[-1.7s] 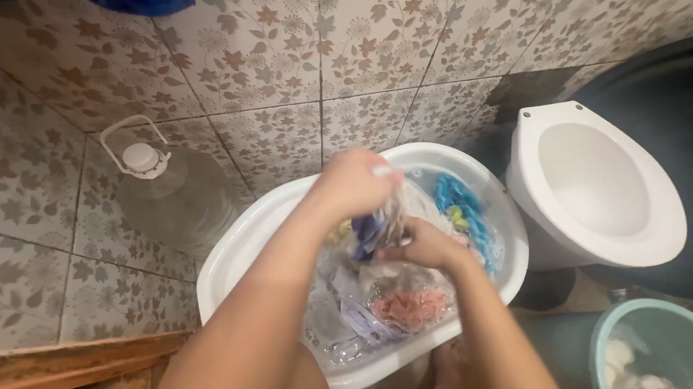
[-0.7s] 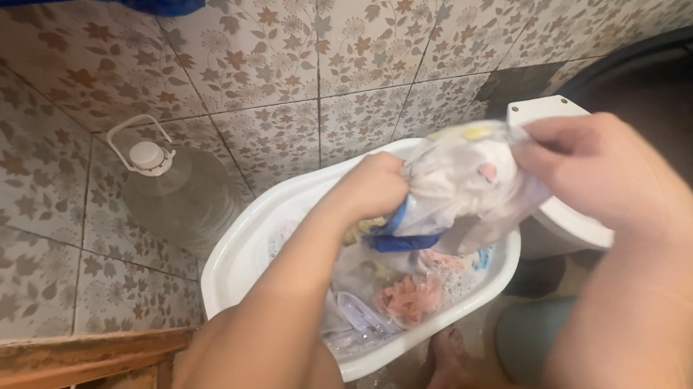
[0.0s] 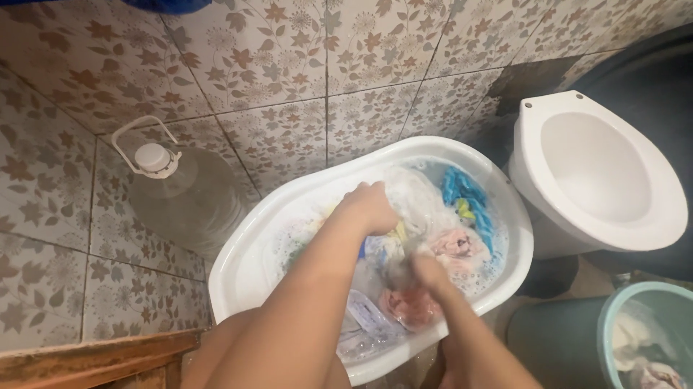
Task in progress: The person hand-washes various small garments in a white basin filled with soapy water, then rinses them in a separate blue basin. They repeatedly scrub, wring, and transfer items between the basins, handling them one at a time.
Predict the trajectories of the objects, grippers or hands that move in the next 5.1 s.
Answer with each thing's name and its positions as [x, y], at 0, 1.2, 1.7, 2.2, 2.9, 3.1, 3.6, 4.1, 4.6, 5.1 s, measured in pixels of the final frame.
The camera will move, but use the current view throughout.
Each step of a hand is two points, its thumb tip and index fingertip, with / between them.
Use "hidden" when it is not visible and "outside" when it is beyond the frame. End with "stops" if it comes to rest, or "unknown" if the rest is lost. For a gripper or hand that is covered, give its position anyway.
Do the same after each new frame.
white garment with blue trim: [384, 251] [455, 170] [509, 213] outside [672, 366] outside outside [683, 376] outside outside
left hand: [387, 217]/[380, 194] [415, 132]/[451, 136] [455, 145]/[497, 161] outside/[684, 260] outside/[684, 320] [692, 343]/outside outside outside outside outside
right hand: [412, 257]/[405, 267] [451, 137]/[462, 152] [460, 156]/[485, 163] outside [577, 354]/[567, 355] outside outside [555, 366]/[563, 374] outside outside

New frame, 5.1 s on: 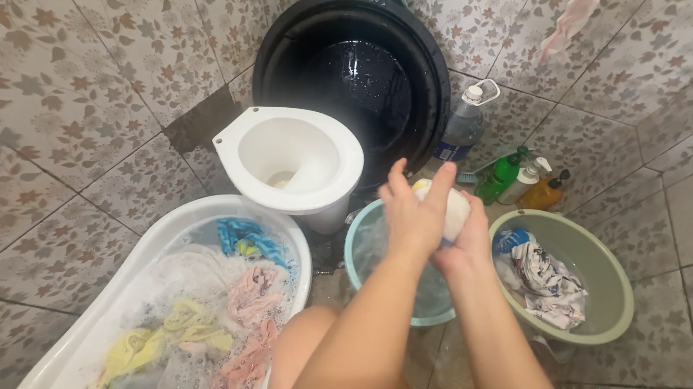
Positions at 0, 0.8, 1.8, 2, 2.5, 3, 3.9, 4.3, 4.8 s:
white garment with blue trim: [446, 211] [428, 194] [509, 244] stops
white dotted garment with pink trim: hidden hidden [389, 259] [388, 281] [456, 200] [440, 199] [548, 285] [520, 282] [520, 282]
cream garment: hidden hidden hidden hidden hidden hidden hidden [397, 272] [420, 236]
left hand: [450, 180]/[401, 159] [422, 169]/[416, 177] [388, 187]/[393, 205] [387, 203]/[380, 209] [424, 201]/[421, 183] [462, 187]/[432, 177] [388, 182]/[392, 204] [378, 174]/[397, 200] [396, 248]/[380, 215]
right hand: [465, 193]/[438, 184] [440, 175]/[438, 178] [399, 259]/[395, 236] [389, 297]/[395, 284] [499, 157]/[482, 164] [468, 173]/[444, 181] [503, 242]/[530, 229] [382, 291]/[384, 266] [425, 219]/[418, 221]

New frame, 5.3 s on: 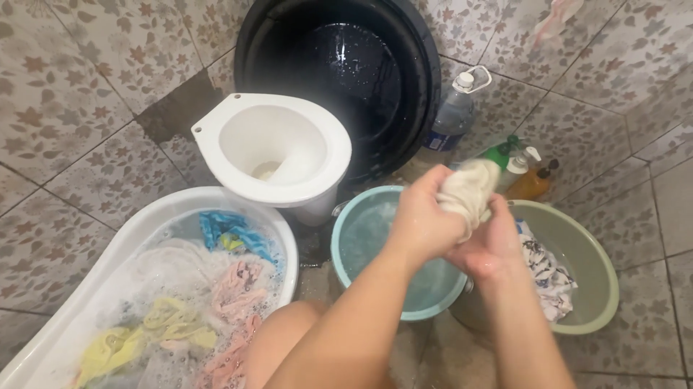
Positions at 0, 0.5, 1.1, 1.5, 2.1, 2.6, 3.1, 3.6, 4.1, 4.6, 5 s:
cream garment: [469, 194] [452, 188] [431, 228] [530, 250] hidden hidden hidden hidden hidden hidden hidden
pale yellow and pink garment: [179, 323] [179, 323] [179, 323] [179, 323] [179, 323] [179, 323] [179, 323] [179, 338] outside [161, 336] [194, 343]
gray garment: [168, 368] [168, 368] [168, 368] [168, 368] [168, 368] [168, 368] [168, 368] [168, 368] outside outside outside
left hand: [464, 212]/[461, 185] [480, 182]/[463, 180] [431, 191]/[439, 198] [444, 203]/[427, 213] [427, 199]/[414, 214] [450, 201]/[445, 214] [33, 341]/[66, 321] outside outside/[45, 381] outside outside
right hand: [479, 191]/[452, 188] [477, 174]/[456, 175] [445, 211]/[441, 211] [507, 257]/[543, 233] [484, 282]/[495, 271] [498, 254]/[496, 244] [222, 288]/[203, 273] outside/[196, 365] outside [162, 348]/[174, 328] [191, 305]/[196, 318]

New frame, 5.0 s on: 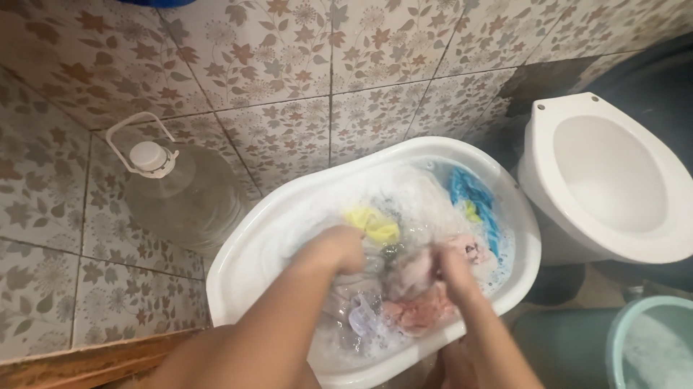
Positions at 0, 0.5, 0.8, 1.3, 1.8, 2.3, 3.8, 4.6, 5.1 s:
pale yellow and pink garment: [412, 270] [495, 203] [508, 169] [533, 240] outside outside outside outside hidden
gray garment: [352, 283] [357, 234] stops
peach pink garment: [428, 299] [428, 299] [428, 299] [428, 299] [428, 299] [427, 307] [483, 206] [458, 186] [680, 295]
left hand: [361, 261]/[361, 241] [488, 202]/[469, 160] [526, 164]/[505, 156] [520, 199]/[525, 208] [499, 207]/[493, 216] [442, 200]/[428, 207] [453, 221]/[435, 187] [434, 175]/[447, 181] [468, 166]/[468, 195]
right hand: [434, 246]/[426, 256] [510, 197]/[478, 193] [518, 170]/[498, 164] [528, 223]/[527, 235] [600, 280]/[621, 266] [430, 302]/[429, 295] [550, 177]/[511, 189] [442, 177]/[454, 191] [655, 293]/[689, 297]

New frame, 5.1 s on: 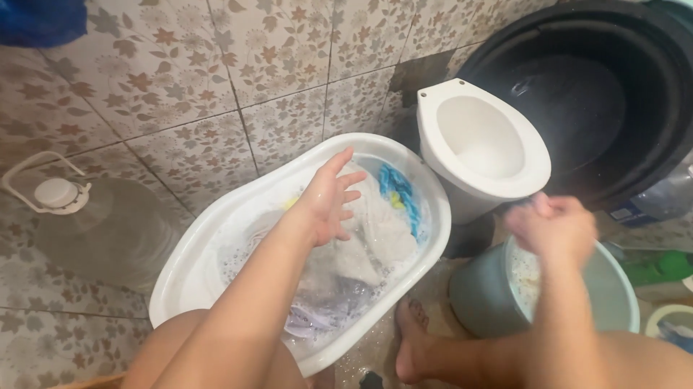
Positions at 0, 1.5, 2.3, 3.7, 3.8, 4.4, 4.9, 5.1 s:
peach pink garment: [536, 211] [553, 284] stops
lavender garment: [309, 319] [352, 169] [543, 266] hidden hidden [524, 275] stops
blue multicolored garment: [398, 197] [398, 197] [398, 197] [420, 121] [398, 141] [331, 257] [373, 172] [376, 165]
left hand: [349, 149]/[366, 174] [369, 167]/[355, 150] [352, 163]/[369, 179] [394, 154]/[377, 118] [380, 163]/[372, 140] [311, 223]/[307, 208] [358, 182]/[333, 149] [399, 182]/[362, 137]
right hand: [519, 215]/[541, 210] [361, 132]/[344, 145] [545, 241]/[563, 244] [447, 94]/[433, 98] [423, 112]/[419, 122] [339, 263]/[341, 269] [411, 158]/[378, 154] [394, 150]/[367, 159]

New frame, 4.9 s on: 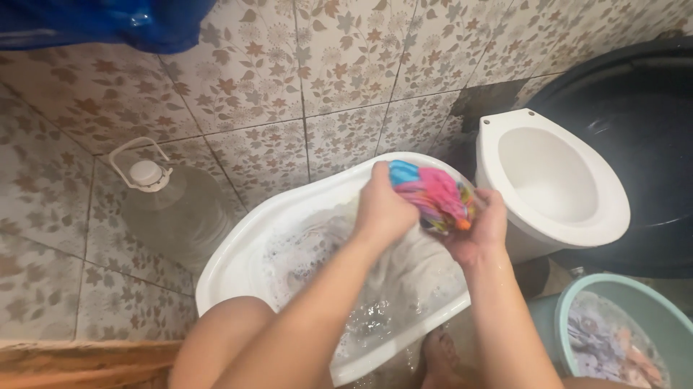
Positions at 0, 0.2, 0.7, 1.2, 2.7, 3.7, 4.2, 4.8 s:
blue multicolored garment: [435, 197] [441, 190] [413, 179] [592, 253] hidden hidden [608, 379] [608, 379]
bright yellow garment: [361, 204] [361, 204] [361, 204] [361, 204] [337, 196] [396, 148] [415, 173] [431, 204]
left hand: [417, 203]/[397, 168] [463, 212]/[431, 161] [381, 172]/[406, 175] [377, 144]/[392, 175] [309, 117]/[327, 133] [376, 179]/[383, 184] [458, 189]/[395, 147] [419, 169]/[448, 187]
right hand: [477, 189]/[441, 180] [460, 178]/[429, 182] [396, 171]/[404, 182] [584, 247]/[621, 226] [348, 207]/[348, 182] [460, 112]/[439, 114] [425, 158]/[403, 156] [429, 189]/[436, 195]

